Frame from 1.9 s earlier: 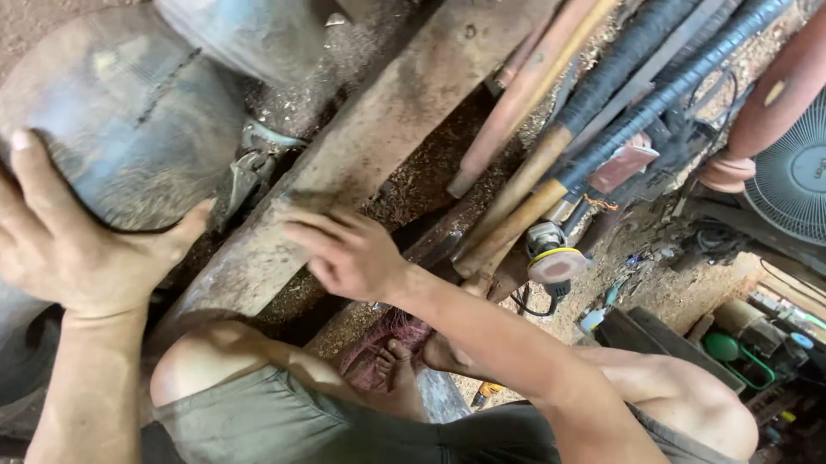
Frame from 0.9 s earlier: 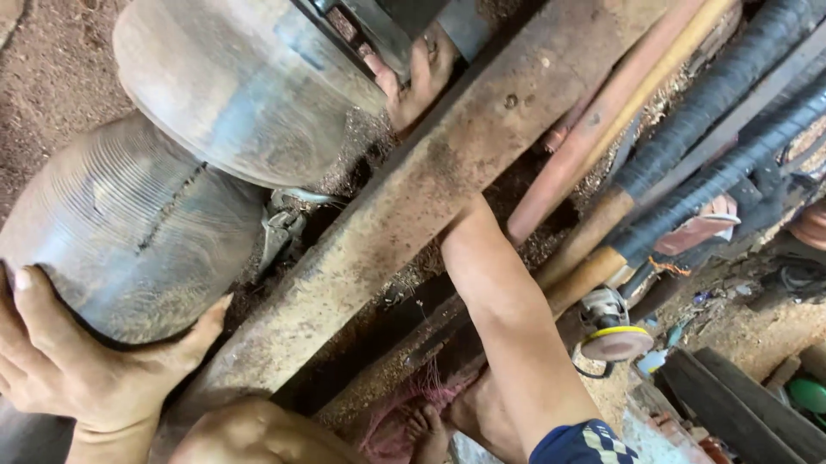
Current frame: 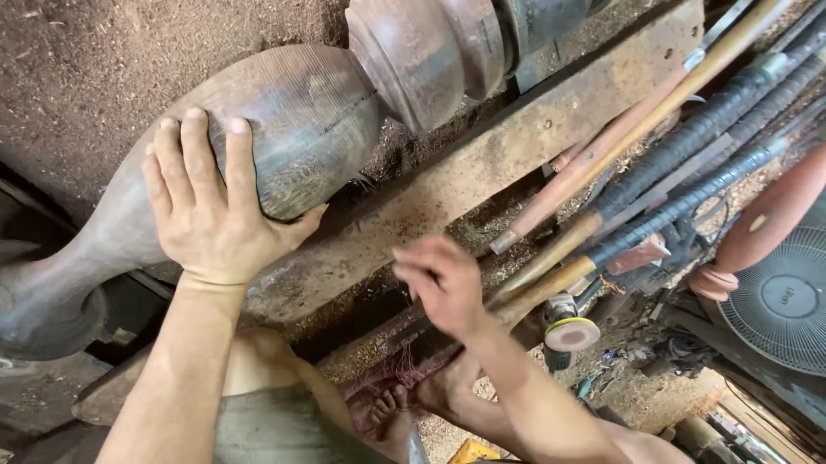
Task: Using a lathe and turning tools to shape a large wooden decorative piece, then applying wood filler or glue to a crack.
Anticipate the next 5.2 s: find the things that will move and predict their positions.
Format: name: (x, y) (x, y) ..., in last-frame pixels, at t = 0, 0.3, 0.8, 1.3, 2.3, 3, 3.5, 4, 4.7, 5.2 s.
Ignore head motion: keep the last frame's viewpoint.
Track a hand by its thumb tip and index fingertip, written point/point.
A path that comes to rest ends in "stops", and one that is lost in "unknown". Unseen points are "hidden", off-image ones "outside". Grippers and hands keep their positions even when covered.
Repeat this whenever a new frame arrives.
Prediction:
large turned wooden piece: (265, 142) (250, 144) (255, 138) (262, 136) (267, 130) (275, 134) (272, 164) (266, 164) (251, 159) (250, 144)
left hand: (308, 208)/(232, 126) (308, 205)/(223, 123) (312, 204)/(228, 121) (325, 207)/(224, 117) (312, 205)/(221, 123) (308, 209)/(227, 127) (302, 236)/(264, 165) (296, 221)/(270, 176) (305, 231)/(211, 147) (304, 217)/(214, 129)
right hand: (393, 262)/(390, 252) (315, 161)/(316, 124) (290, 209)/(320, 96) (302, 220)/(318, 114) (303, 210)/(308, 118) (382, 296)/(375, 280) (360, 155)/(370, 126) (345, 124)/(345, 117) (403, 252)/(403, 246) (382, 180)/(390, 142)

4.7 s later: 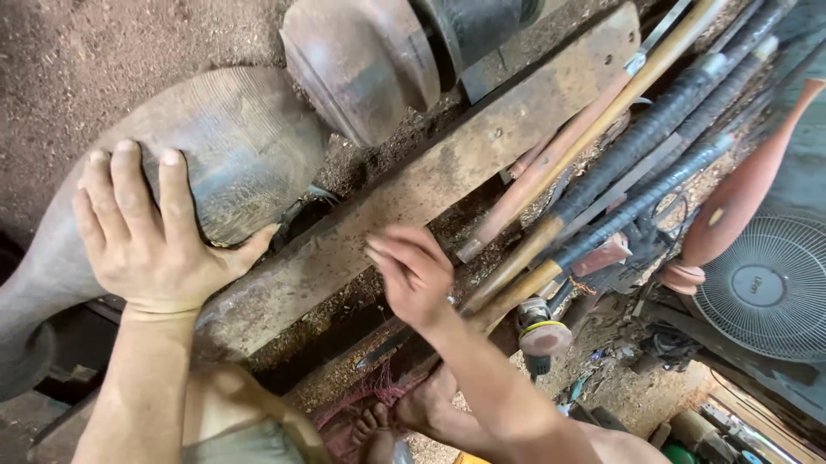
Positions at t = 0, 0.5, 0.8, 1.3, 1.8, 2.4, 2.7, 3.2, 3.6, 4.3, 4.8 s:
large turned wooden piece: (206, 161) (203, 146) (197, 172) (239, 176) (234, 189) (241, 171) (241, 170) (246, 176) (241, 174) (239, 168) (248, 151)
left hand: (266, 229)/(164, 151) (263, 215)/(166, 133) (303, 143)/(297, 93) (295, 122)/(307, 105) (284, 112)/(298, 99) (290, 130)/(311, 97) (271, 115)/(283, 24) (261, 116)/(290, 27) (271, 111)/(304, 27) (279, 133)/(325, 46) (239, 62)/(237, 33)
right hand: (368, 246)/(367, 240) (337, 176)/(337, 138) (331, 200)/(328, 145) (341, 193)/(316, 126) (337, 192)/(312, 135) (333, 194)/(317, 130) (337, 196)/(316, 127) (330, 200)/(312, 126) (332, 211)/(316, 130) (348, 191)/(332, 136) (334, 192)/(313, 121)

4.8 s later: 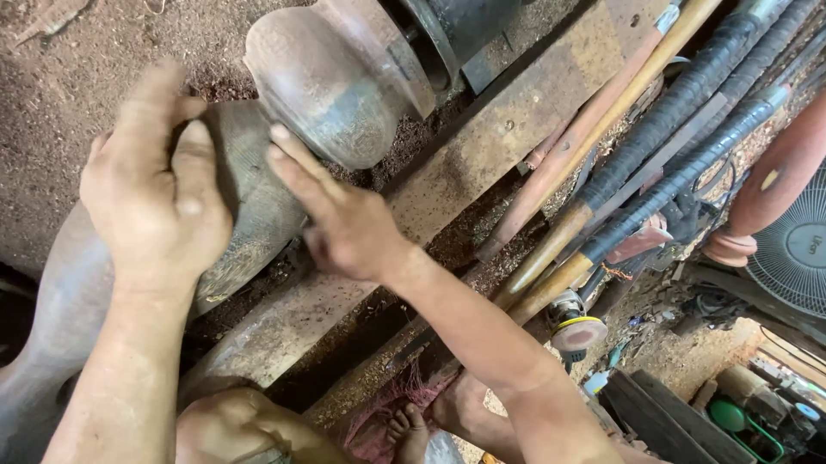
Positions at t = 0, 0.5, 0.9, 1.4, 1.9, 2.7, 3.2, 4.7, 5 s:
large turned wooden piece: (213, 213) (183, 229) (185, 254) (185, 260) (90, 299) (177, 225) (196, 186) (241, 162) (219, 174)
left hand: (183, 123)/(178, 88) (320, 211)/(298, 144) (121, 305)/(110, 306) (116, 302)/(117, 323) (58, 333)/(46, 371) (60, 276)/(47, 267) (248, 175)/(271, 136) (259, 194)/(244, 153) (263, 183)/(250, 146)
right hand: (321, 225)/(278, 166) (389, 267)/(359, 252) (335, 175)/(311, 151) (202, 115)/(191, 74) (152, 143)/(128, 146) (260, 189)/(248, 168) (265, 236)/(289, 150) (286, 269)/(280, 193) (291, 249)/(290, 165)

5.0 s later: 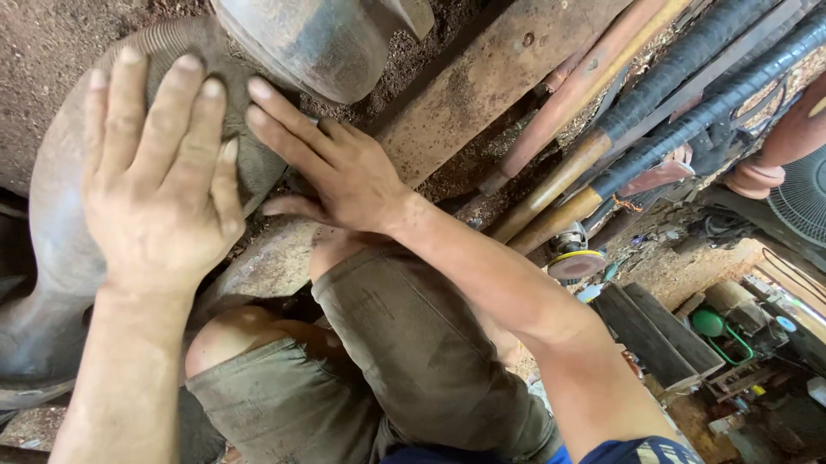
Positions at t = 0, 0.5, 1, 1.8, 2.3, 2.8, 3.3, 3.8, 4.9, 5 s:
large turned wooden piece: (174, 135) (196, 128) (195, 126) (197, 128) (163, 136) (180, 150) (122, 138) (98, 145) (152, 141) (149, 141)
left hand: (230, 147)/(211, 96) (219, 133)/(206, 58) (253, 147)/(251, 104) (250, 146)/(186, 65) (275, 237)/(289, 193) (222, 240)/(63, 136) (96, 206)/(23, 148) (44, 211)/outside (79, 181)/(19, 147) (81, 183)/(19, 151)
right hand: (271, 218)/(262, 124) (283, 209)/(284, 111) (286, 223)/(289, 114) (289, 240)/(272, 161) (293, 161)/(280, 101) (278, 230)/(280, 140) (250, 298)/(211, 262) outside (319, 216)/(330, 158) (306, 220)/(315, 157)

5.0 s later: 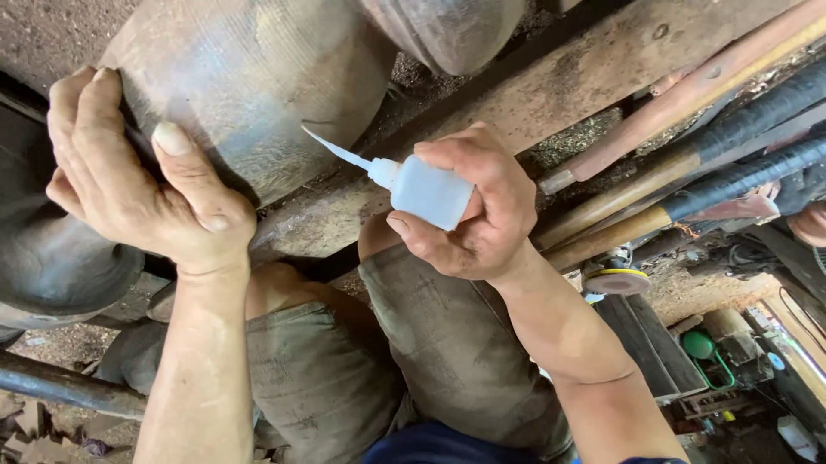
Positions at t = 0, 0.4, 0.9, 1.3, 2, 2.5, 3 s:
large turned wooden piece: (245, 90) (249, 90) (239, 83) (240, 67) (245, 67) (243, 65) (250, 72)
small plastic glue bottle: (426, 191) (428, 171) (428, 156) (431, 148) (456, 123) (472, 113) (474, 116)
left hand: (175, 127)/(106, 74) (178, 123)/(110, 70) (173, 122)/(105, 66) (170, 121)/(108, 61) (165, 123)/(111, 71) (169, 120)/(115, 66) (177, 115)/(119, 61)
right hand: (397, 212)/(431, 151) (393, 194)/(430, 129) (395, 178)/(432, 115) (396, 168)/(437, 109) (421, 140)/(466, 81) (434, 130)/(481, 74) (436, 124)/(483, 80)

